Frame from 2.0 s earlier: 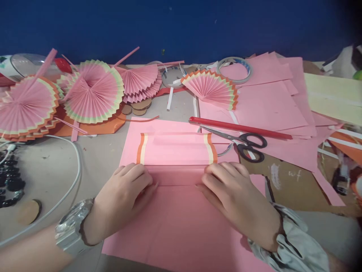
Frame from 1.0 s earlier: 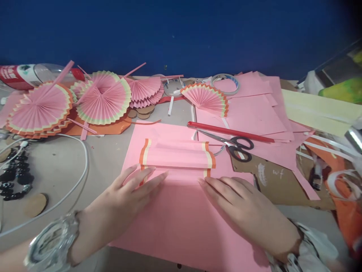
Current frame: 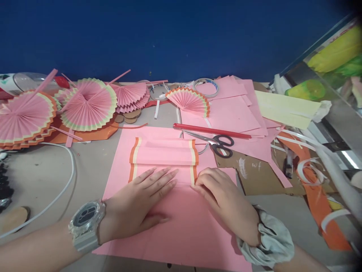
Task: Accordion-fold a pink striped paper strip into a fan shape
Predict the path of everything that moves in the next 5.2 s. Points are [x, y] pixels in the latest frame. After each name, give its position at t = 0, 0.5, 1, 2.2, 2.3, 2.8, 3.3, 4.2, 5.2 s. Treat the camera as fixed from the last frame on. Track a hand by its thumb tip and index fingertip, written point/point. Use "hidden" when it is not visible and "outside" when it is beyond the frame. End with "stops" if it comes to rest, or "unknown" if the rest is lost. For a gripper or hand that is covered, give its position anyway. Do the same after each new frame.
left hand: [167, 216]/[177, 181] [167, 215]/[179, 183] [167, 218]/[177, 184] [132, 224]/[137, 186] [130, 219]/[137, 185] [126, 215]/[134, 180] [126, 217]/[135, 181] [130, 216]/[138, 179] [118, 188]/[129, 183]
right hand: [198, 184]/[200, 191] [196, 182]/[198, 189] [196, 181]/[200, 186] [195, 207]/[190, 183] [195, 207]/[190, 184] [196, 209]/[191, 186] [196, 209]/[191, 185] [197, 207]/[190, 185] [195, 188]/[185, 188]

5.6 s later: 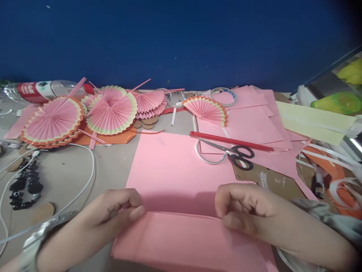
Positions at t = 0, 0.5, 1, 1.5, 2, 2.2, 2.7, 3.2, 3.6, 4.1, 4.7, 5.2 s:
pink paper strip with orange and yellow striped edges: [180, 236] [181, 211] [178, 206] [178, 196] [178, 210] [179, 210] [178, 204] [179, 202] [177, 192] [187, 200] [184, 223] [185, 228]
left hand: [140, 203]/[132, 217] [157, 178]/[157, 180] [152, 176]/[159, 178] [160, 194]/[164, 180] [157, 189]/[169, 182] [154, 187]/[169, 183] [157, 183]/[158, 183] [154, 180]/[160, 178] [157, 201]/[160, 180] [162, 203]/[167, 183] [180, 195]/[178, 200] [174, 199]/[165, 210]
right hand: [216, 208]/[219, 217] [201, 176]/[200, 182] [195, 193]/[194, 180] [195, 190]/[191, 181] [201, 186]/[192, 185] [206, 186]/[194, 186] [199, 189]/[198, 193] [200, 188]/[204, 193] [217, 183]/[206, 186] [228, 188]/[215, 192] [191, 193]/[193, 199] [186, 199]/[193, 203]

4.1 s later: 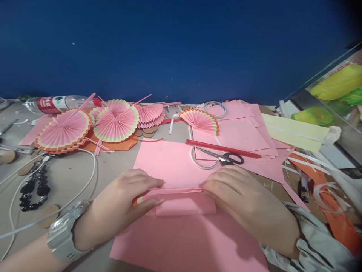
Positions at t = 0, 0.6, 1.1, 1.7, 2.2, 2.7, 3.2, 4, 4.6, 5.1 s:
pink paper strip with orange and yellow striped edges: [181, 200] [179, 223] [180, 229] [176, 243] [174, 240] [177, 197] [176, 186] stops
left hand: [159, 203]/[164, 185] [175, 196]/[174, 202] [170, 201]/[162, 213] [158, 212]/[150, 225] [152, 203]/[153, 213] [148, 188]/[146, 191] [150, 200]/[154, 203] [149, 206]/[152, 207] [147, 203]/[156, 203] [152, 202]/[159, 202]
right hand: [215, 189]/[206, 193] [185, 195]/[188, 202] [181, 201]/[189, 206] [200, 213]/[200, 220] [202, 213]/[211, 218] [206, 186]/[204, 192] [206, 208]/[198, 210] [198, 208]/[199, 213] [212, 214]/[197, 207] [210, 205]/[202, 203]

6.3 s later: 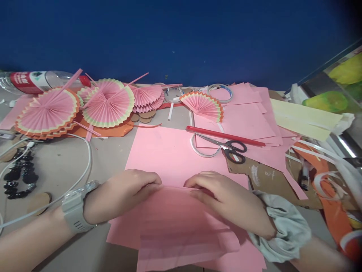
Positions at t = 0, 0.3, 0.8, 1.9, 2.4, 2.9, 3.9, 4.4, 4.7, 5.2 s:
pink paper strip with orange and yellow striped edges: [181, 224] [181, 229] [184, 233] [185, 223] [176, 216] [174, 194] [175, 189] [176, 190] [176, 191] [178, 200]
left hand: [159, 184]/[152, 196] [168, 193]/[164, 200] [165, 192]/[170, 202] [160, 192]/[151, 198] [159, 184]/[155, 190] [146, 178]/[157, 179] [131, 176]/[144, 177] [148, 180]/[148, 177] [140, 177]/[146, 182] [149, 179]/[147, 183]
right hand: [191, 188]/[188, 192] [182, 187]/[181, 193] [180, 203]/[183, 200] [201, 183]/[206, 194] [193, 184]/[195, 190] [193, 183]/[192, 187] [218, 187]/[204, 187] [210, 182]/[203, 184] [204, 181]/[203, 184] [211, 181]/[209, 185]

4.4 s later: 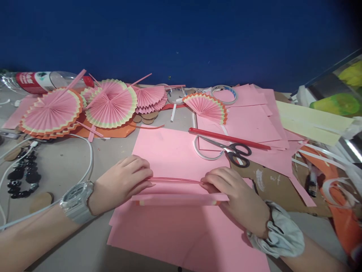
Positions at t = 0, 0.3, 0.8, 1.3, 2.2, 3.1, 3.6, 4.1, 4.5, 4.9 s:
pink paper strip with orange and yellow striped edges: [178, 193] [178, 194] [180, 204] [187, 211] [190, 204] [190, 220] [196, 226] [198, 222] [199, 223] [195, 218]
left hand: [150, 182]/[150, 178] [141, 179]/[148, 184] [151, 181]/[149, 185] [159, 180]/[158, 184] [159, 168]/[150, 181] [168, 186]/[156, 198] [188, 192]/[170, 199] [190, 193]/[178, 194] [196, 189]/[185, 192] [178, 187]/[172, 191]
right hand: [213, 185]/[205, 187] [207, 184]/[206, 187] [214, 184]/[212, 189] [221, 174]/[224, 181] [221, 173]/[226, 181] [212, 188]/[207, 186] [211, 186]/[209, 192] [209, 185]/[207, 191] stops

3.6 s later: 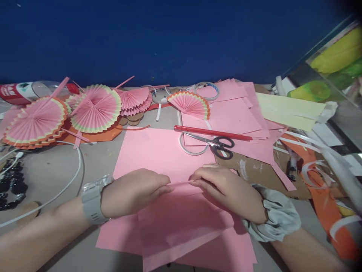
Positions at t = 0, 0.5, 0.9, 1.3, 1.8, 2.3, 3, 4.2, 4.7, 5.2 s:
pink paper strip with orange and yellow striped edges: [181, 219] [183, 216] [183, 217] [180, 212] [177, 206] [171, 192] [170, 198] [169, 208] [169, 199] [169, 189]
left hand: [173, 187]/[157, 196] [175, 188]/[165, 191] [180, 184]/[172, 189] [162, 184]/[160, 188] [150, 186]/[151, 190] [150, 178]/[154, 178] [145, 177]/[152, 180] [116, 193]/[138, 189] [135, 182]/[137, 184] [123, 180]/[137, 179]
right hand: [194, 180]/[194, 186] [192, 180]/[193, 185] [193, 180]/[192, 186] [191, 180]/[191, 186] [191, 179]/[192, 185] [185, 178]/[187, 179] [186, 181]/[180, 183] [215, 205]/[198, 198] [203, 181]/[203, 187] [214, 182]/[201, 184]

